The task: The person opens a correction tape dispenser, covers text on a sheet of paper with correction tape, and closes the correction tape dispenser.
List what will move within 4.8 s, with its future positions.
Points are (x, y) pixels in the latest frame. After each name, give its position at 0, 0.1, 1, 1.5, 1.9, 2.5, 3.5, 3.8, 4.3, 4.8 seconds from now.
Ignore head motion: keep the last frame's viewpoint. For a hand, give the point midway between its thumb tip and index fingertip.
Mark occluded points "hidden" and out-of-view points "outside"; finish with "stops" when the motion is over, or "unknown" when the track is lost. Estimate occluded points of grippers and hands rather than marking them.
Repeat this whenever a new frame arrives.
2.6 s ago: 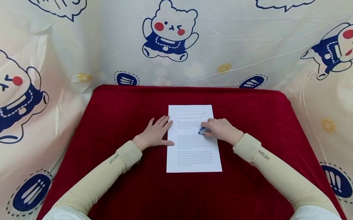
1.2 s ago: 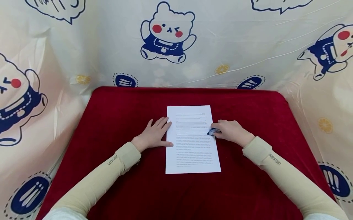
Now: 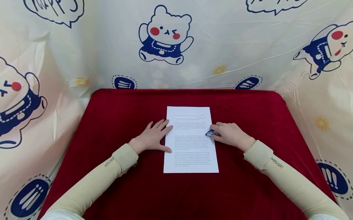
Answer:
blue correction tape dispenser: (211, 133) (210, 133) (203, 137) (199, 142) (195, 144) (183, 146) (189, 135) (188, 135) (187, 135) (190, 135)
right hand: (207, 135) (206, 135) (199, 139) (196, 145) (191, 147) (180, 147) (184, 137) stops

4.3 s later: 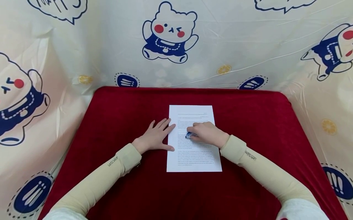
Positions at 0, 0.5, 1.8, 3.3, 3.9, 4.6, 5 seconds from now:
blue correction tape dispenser: (190, 135) (193, 135) (207, 135) (216, 135) (214, 136) (206, 138) (202, 138)
right hand: (185, 137) (188, 136) (202, 137) (212, 136) (210, 138) (202, 140) (198, 140)

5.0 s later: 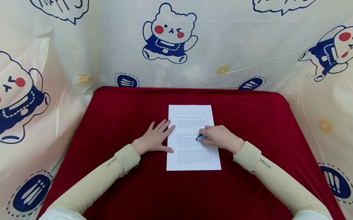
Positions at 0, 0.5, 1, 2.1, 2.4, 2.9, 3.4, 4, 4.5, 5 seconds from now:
blue correction tape dispenser: (201, 137) (200, 138) (202, 138) (212, 137) (214, 137) (215, 136) (215, 136) (210, 135) (202, 136) (189, 139)
right hand: (197, 140) (197, 140) (198, 140) (208, 140) (209, 139) (211, 138) (211, 138) (206, 137) (198, 138) (186, 140)

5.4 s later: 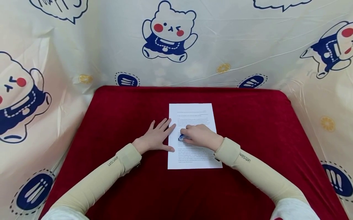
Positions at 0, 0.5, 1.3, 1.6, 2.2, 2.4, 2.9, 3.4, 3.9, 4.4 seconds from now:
blue correction tape dispenser: (183, 137) (182, 138) (185, 138) (187, 138) (193, 138) (194, 138) (198, 137) (199, 138) (201, 136) (204, 135)
right hand: (179, 139) (178, 139) (181, 139) (183, 139) (189, 140) (190, 140) (195, 140) (195, 140) (198, 139) (201, 138)

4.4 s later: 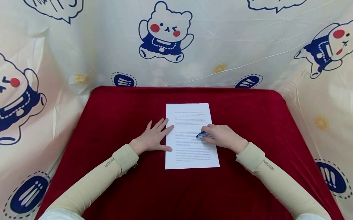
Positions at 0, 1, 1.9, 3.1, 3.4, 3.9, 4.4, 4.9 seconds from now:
blue correction tape dispenser: (201, 135) (199, 141) (202, 141) (212, 140) (212, 138) (201, 137) (190, 139) (182, 143)
right hand: (198, 138) (195, 144) (198, 143) (209, 142) (208, 141) (198, 140) (187, 141) (179, 144)

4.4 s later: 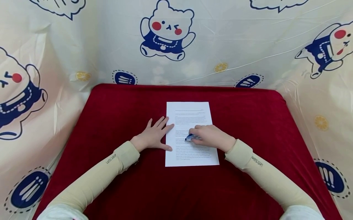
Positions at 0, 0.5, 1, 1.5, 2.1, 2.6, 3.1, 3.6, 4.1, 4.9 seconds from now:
blue correction tape dispenser: (190, 137) (182, 141) (179, 142) (179, 142) (183, 142) (186, 142) (189, 142) (193, 142) (194, 142) (199, 137)
right hand: (187, 140) (179, 142) (175, 143) (175, 144) (179, 143) (182, 145) (185, 144) (190, 144) (190, 144) (196, 140)

